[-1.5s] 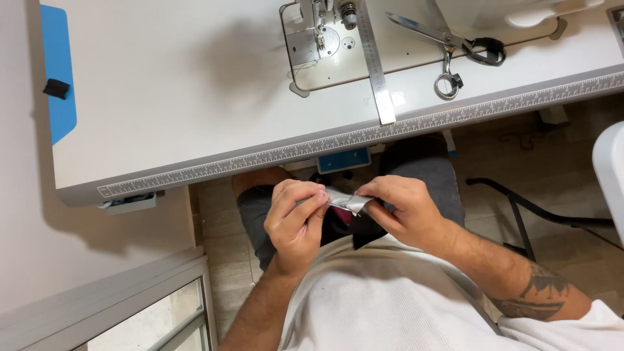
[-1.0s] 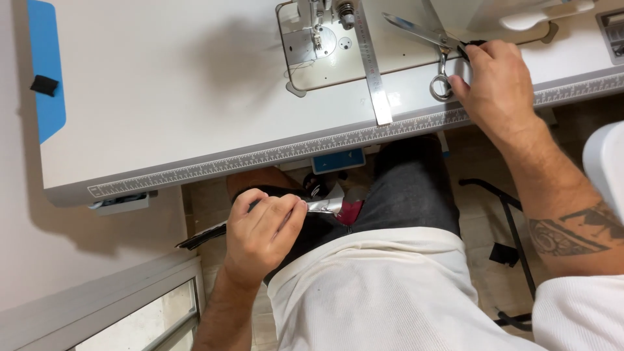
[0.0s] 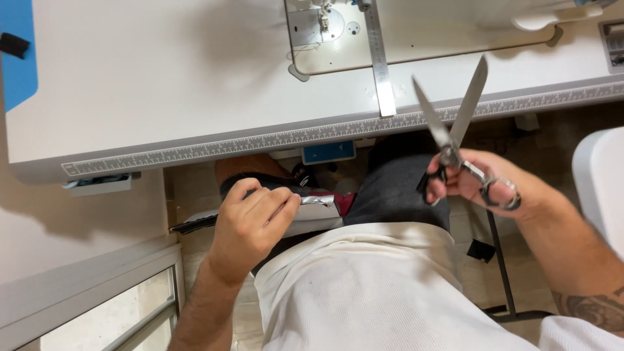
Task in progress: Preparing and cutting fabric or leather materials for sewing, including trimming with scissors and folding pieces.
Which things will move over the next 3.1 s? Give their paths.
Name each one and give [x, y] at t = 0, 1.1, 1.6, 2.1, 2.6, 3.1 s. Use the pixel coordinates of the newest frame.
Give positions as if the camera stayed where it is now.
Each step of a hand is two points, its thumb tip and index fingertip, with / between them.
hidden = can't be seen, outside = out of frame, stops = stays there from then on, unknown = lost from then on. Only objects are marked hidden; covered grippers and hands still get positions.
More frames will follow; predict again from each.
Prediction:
metal tailor scissors: [450, 152] [422, 223] [411, 221] [404, 217] [465, 93] [434, 23]
silver fabric panel with black zipper band: [297, 214] [256, 211] [263, 213] [270, 214] [301, 203] [301, 196]
left hand: [285, 190]/[294, 200] [302, 198]/[306, 204] [311, 210]/[311, 236] [322, 219]/[305, 252] [293, 196]/[271, 208] [293, 187]/[267, 197]
right hand: [505, 194]/[432, 175] [434, 239]/[430, 213] [419, 238]/[417, 217] [410, 236]/[415, 214] [452, 132]/[478, 88] [449, 55]/[452, 42]

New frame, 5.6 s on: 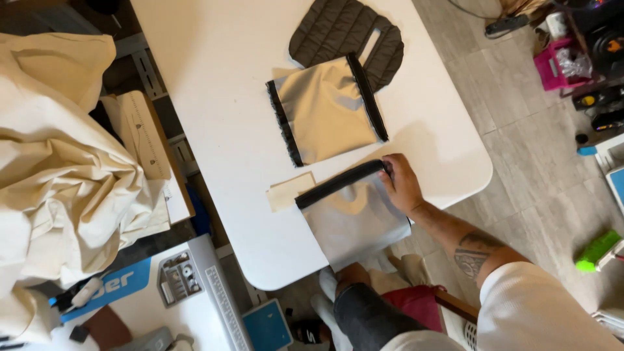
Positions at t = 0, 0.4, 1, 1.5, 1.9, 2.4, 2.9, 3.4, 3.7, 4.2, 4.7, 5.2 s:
silver fabric panel with black zipper band: [353, 216] [350, 213] [352, 212] [379, 209] [620, 172] outside outside outside outside outside outside outside
right hand: [382, 169]/[384, 159] [500, 267]/[501, 273] [528, 289]/[524, 304] [507, 324]/[502, 328] [555, 295]/[559, 311] outside outside outside outside outside outside outside

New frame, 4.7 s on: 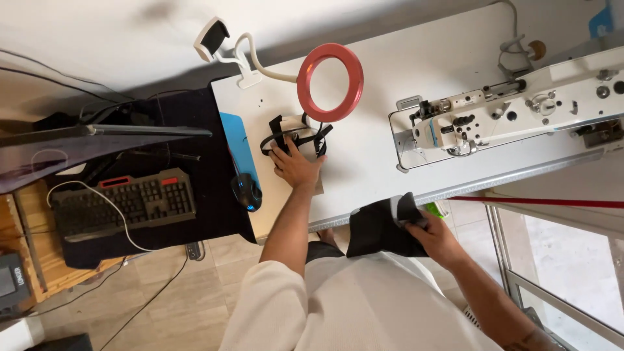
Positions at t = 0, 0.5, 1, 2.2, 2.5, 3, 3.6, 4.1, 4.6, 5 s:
silver fabric panel with black zipper band: [388, 229] [332, 194] [343, 145] [342, 136] [336, 145] [336, 145] hidden hidden hidden hidden
black webbing strap: [300, 139] [282, 121] [274, 125] [274, 125] [274, 125] [274, 125] hidden hidden hidden hidden
long beige cardboard pattern: [304, 156] [278, 133] [276, 140] [276, 140] [276, 140] [276, 140] hidden hidden hidden hidden
left hand: [324, 159]/[286, 139] [292, 145]/[272, 107] [308, 177]/[305, 159] [348, 211]/[345, 191] [346, 215]/[340, 201] [364, 271]/[353, 263] outside outside outside outside
right hand: [405, 227]/[404, 227] [379, 205]/[376, 205] [374, 135]/[384, 128] [358, 191]/[364, 193] [591, 140]/[592, 133] outside [370, 315]/[381, 312] [325, 295]/[331, 290] outside outside

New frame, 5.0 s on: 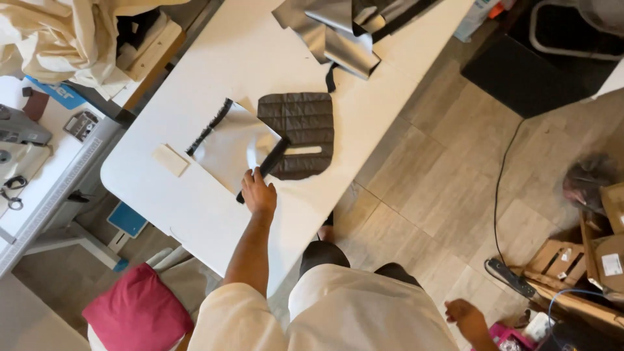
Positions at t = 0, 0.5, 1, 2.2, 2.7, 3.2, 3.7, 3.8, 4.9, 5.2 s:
silver fabric panel with two black edges: [237, 148] [228, 144] [313, 171] [284, 275] outside outside [46, 332] [45, 332] outside outside
left hand: [269, 184]/[256, 167] [232, 168]/[226, 157] [336, 165]/[332, 168] [303, 266]/[280, 262] outside outside [78, 342]/[51, 346] [78, 342]/[52, 347] [32, 323]/[10, 322] [28, 322]/[5, 319]
right hand: [446, 303]/[446, 311] [461, 226]/[461, 234] [397, 142]/[390, 140] [274, 270]/[268, 264] [224, 278]/[233, 278] [116, 224]/[117, 223] [89, 133]/[87, 130] [93, 134]/[88, 131] [96, 137]/[95, 135] [92, 119]/[91, 117]

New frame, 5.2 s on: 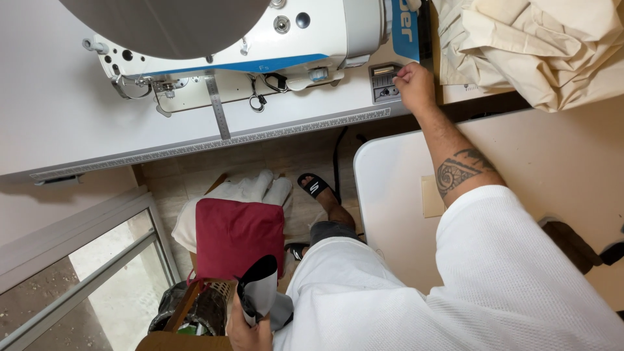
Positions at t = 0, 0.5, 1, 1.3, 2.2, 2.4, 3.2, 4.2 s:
silver fabric panel with two black edges: [262, 292] [265, 291] [267, 292] [268, 292] [270, 287] [269, 289] [265, 291] outside
left hand: [260, 305]/[237, 284] [264, 303]/[242, 282] [265, 305]/[242, 284] [266, 306]/[243, 284] [265, 303]/[243, 280] [264, 305]/[242, 282] [261, 309]/[237, 287] outside
right hand: [393, 79]/[397, 78] [385, 97]/[380, 94] [391, 96]/[389, 97] [387, 77]/[388, 74] [394, 97]/[390, 94] [396, 94]/[392, 91] [406, 91]/[403, 90] [270, 281]/[270, 281]

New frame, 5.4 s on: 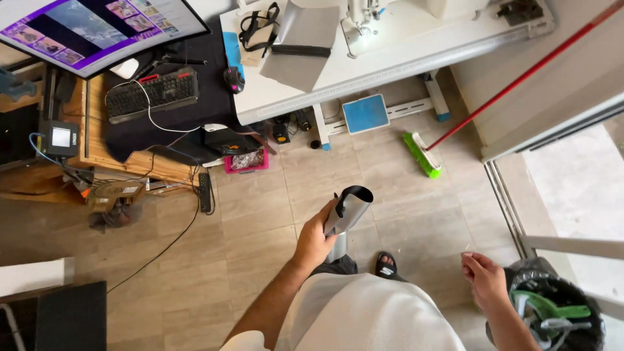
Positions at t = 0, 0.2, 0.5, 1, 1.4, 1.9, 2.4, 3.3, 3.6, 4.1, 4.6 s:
silver fabric panel with two black edges: [346, 213] [338, 154] [302, 69] [280, 33] [283, 39] [276, 38] [272, 36] [272, 36] [264, 30] [264, 33] [243, 4]
left hand: [339, 228]/[336, 201] [311, 165]/[323, 137] [286, 70]/[305, 47] [284, 51]/[293, 39] [317, 65]/[321, 47] [308, 62]/[308, 47] [295, 85]/[298, 79] [298, 144]/[295, 143] [311, 165]/[306, 166] [308, 186]/[303, 187] [294, 122]/[283, 121]
right hand: [465, 258]/[463, 259] [454, 208]/[452, 210] [403, 152]/[403, 153] [340, 77]/[342, 80] [343, 63]/[344, 65] [327, 56]/[327, 57] [330, 49]/[330, 51] [297, 42]/[300, 35] [280, 29]/[280, 23] [271, 29]/[272, 33] outside

